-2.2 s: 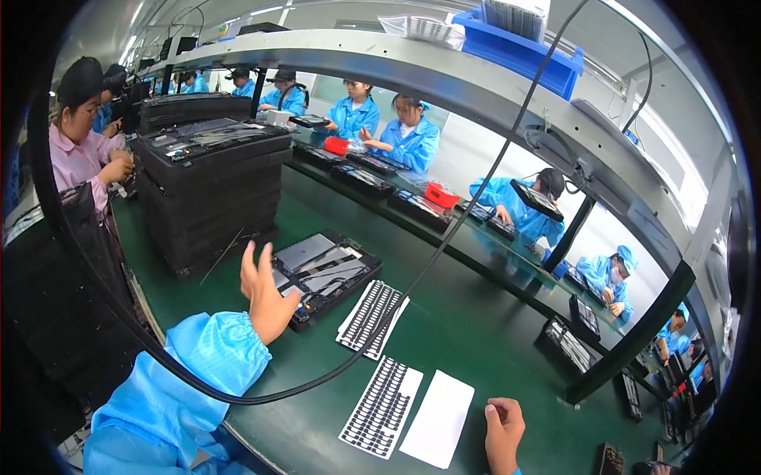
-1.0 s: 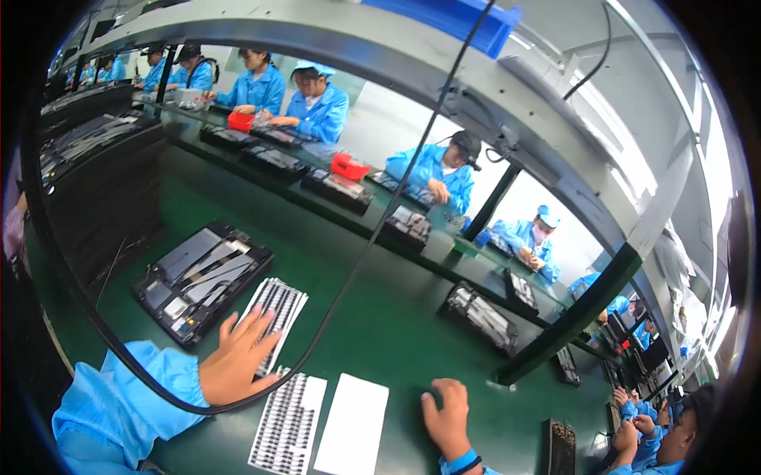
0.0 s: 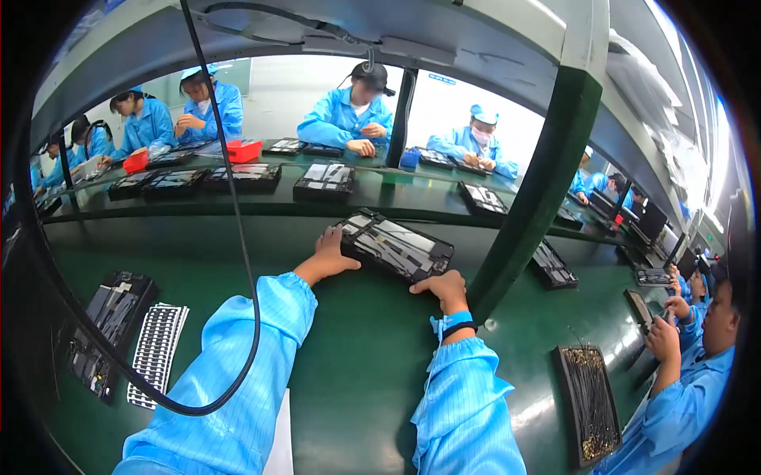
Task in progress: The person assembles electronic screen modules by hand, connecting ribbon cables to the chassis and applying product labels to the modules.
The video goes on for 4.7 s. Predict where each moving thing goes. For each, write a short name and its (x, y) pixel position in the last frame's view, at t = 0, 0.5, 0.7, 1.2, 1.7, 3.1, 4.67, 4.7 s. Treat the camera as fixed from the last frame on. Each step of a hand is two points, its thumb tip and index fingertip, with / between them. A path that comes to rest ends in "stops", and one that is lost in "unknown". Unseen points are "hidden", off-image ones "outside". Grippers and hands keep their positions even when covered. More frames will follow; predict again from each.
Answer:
screen module on black foam tray: (396, 247) (374, 248) (382, 241) (379, 321) (364, 426) (336, 433) stops
left hand: (357, 266)/(334, 222) (333, 251)/(314, 229) (329, 229)/(305, 224) (230, 435)/(221, 394) outside outside outside outside
right hand: (412, 289)/(432, 283) (414, 268)/(418, 273) (452, 249)/(449, 249) (493, 342)/(478, 324) (461, 427)/(465, 416) outside outside outside

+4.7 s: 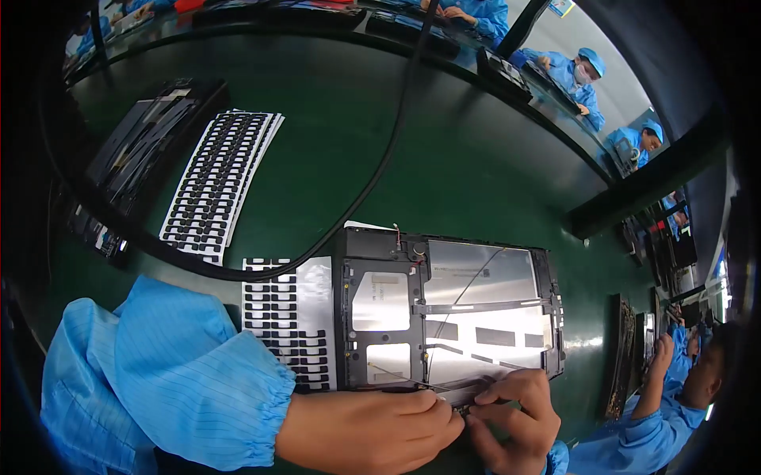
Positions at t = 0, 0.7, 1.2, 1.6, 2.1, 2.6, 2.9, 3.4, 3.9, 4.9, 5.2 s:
left hand: (416, 451)/(451, 428) (280, 403)/(301, 374) (267, 416)/(301, 396) (283, 412)/(316, 391) (450, 423)/(483, 408) (454, 427)/(487, 406) (459, 419)/(493, 405) (479, 434)/(512, 410) (476, 433)/(508, 409) (458, 417)/(491, 406) (463, 414)/(496, 403)
right hand: (476, 418)/(480, 408) (378, 452)/(377, 447) (308, 421)/(315, 427) outside (542, 395)/(541, 394) (526, 399)/(530, 398) (523, 399)/(527, 398) (533, 401)/(540, 396) (525, 398)/(537, 388) (518, 397)/(527, 388) (520, 388)/(527, 381)

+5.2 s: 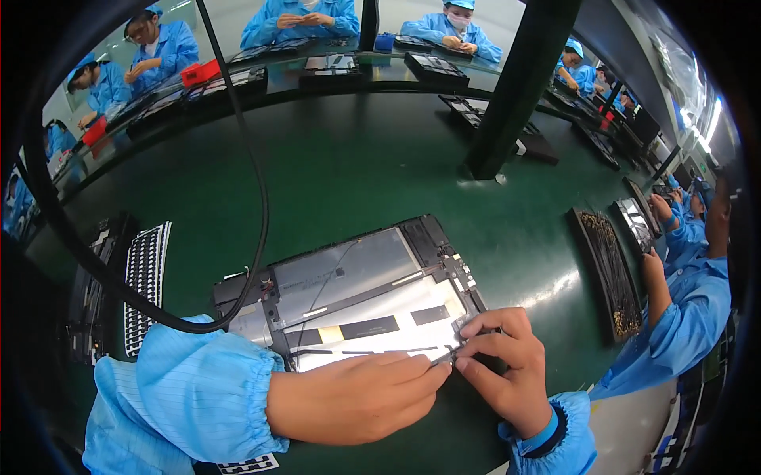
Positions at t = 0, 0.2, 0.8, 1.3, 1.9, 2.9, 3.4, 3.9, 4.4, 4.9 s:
screen module on black foam tray: (353, 304) (353, 304) (362, 315) (375, 310) (145, 266) (118, 274) (92, 294) stops
screen module on black foam tray: (482, 119) (482, 119) (482, 119) (482, 119) (482, 119) (482, 119) (482, 119) (482, 119) (395, 118) (384, 137)
left hand: (396, 410)/(429, 390) (396, 407)/(419, 384) (303, 285)/(312, 248) (315, 303)/(321, 230) (89, 261)/(97, 219) (81, 279)/(73, 261) (203, 443)/(205, 431) (216, 426)/(220, 413) (247, 382)/(264, 362) (316, 180)/(305, 150)
right hand: (463, 363)/(465, 354) (462, 355)/(464, 347) (433, 438)/(449, 402) (401, 432)/(475, 356) (148, 258)/(180, 207) (108, 299)/(126, 254) unknown

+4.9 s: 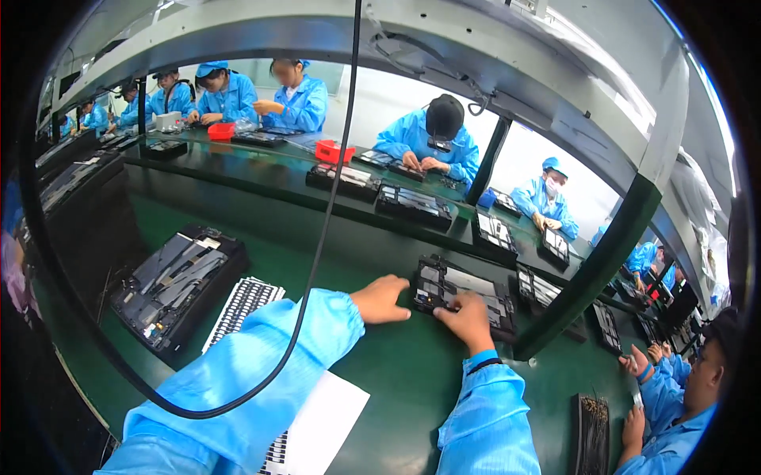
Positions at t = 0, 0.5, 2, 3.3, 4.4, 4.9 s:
screen module on black foam tray: (464, 299) (451, 281) (396, 438) stops
left hand: (407, 317)/(406, 289) (415, 291)/(414, 252) (281, 453)/(291, 430) outside outside outside
right hand: (441, 310)/(458, 301) (496, 289)/(503, 308) (318, 445)/(321, 441) outside outside outside

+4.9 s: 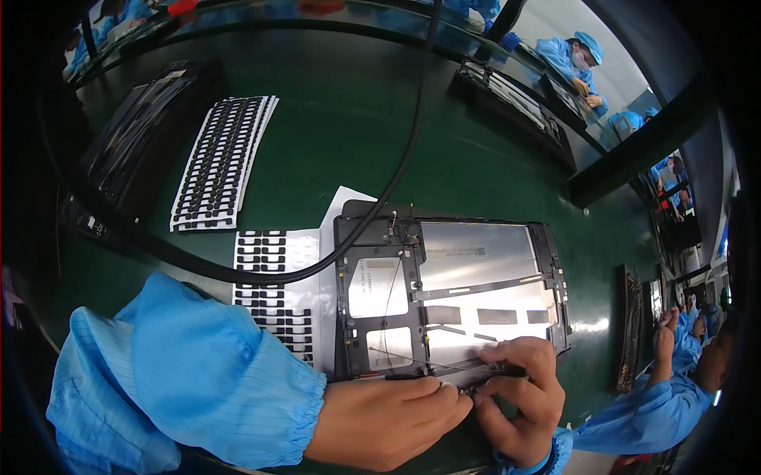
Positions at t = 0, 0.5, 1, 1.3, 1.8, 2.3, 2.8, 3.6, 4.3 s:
screen module on black foam tray: (449, 302) (449, 302) (449, 302) (449, 302) (449, 302) (449, 302) (449, 302) (449, 302) (466, 310)
left hand: (415, 425)/(447, 408) (299, 360)/(320, 318) (280, 340)/(294, 294) (275, 359)/(297, 321) (459, 404)/(487, 387) (471, 405)/(503, 386) (482, 399)/(514, 381) (485, 394)/(517, 377) (455, 254)/(455, 216)
right hand: (478, 403)/(489, 391) (446, 410)/(451, 389) (301, 312)/(310, 320) (469, 403)/(473, 398) (539, 370)/(540, 368) (536, 370)/(538, 368) (546, 378)/(551, 364) (533, 372)/(542, 364) (455, 398)/(504, 363)

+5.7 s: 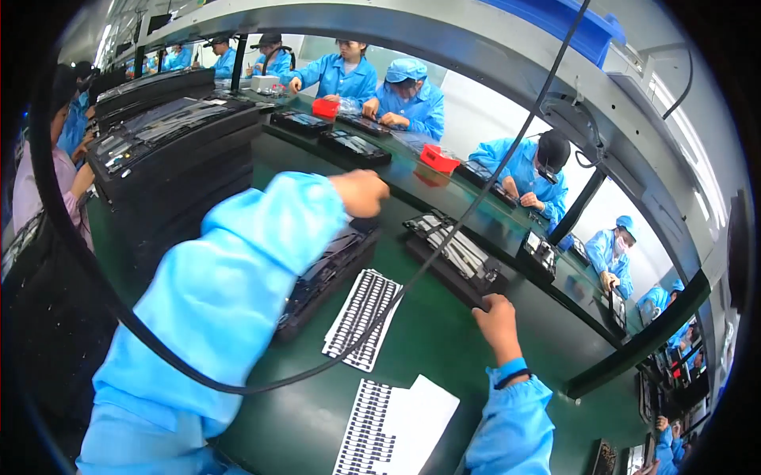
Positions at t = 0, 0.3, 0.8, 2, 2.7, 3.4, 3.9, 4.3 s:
screen module on black foam tray: (454, 255) (450, 260) (463, 289) (527, 284) (478, 459) (466, 458) stops
left hand: (371, 213)/(378, 198) (433, 250)/(432, 244) (424, 267)/(410, 258) (484, 296)/(462, 238) (346, 468)/(374, 446) (358, 451)/(378, 433) (354, 449)/(378, 433) outside
right hand: (472, 310)/(483, 300) (435, 298)/(450, 280) (482, 328)/(491, 318) (588, 339)/(581, 326) outside (384, 448)/(394, 442) outside outside

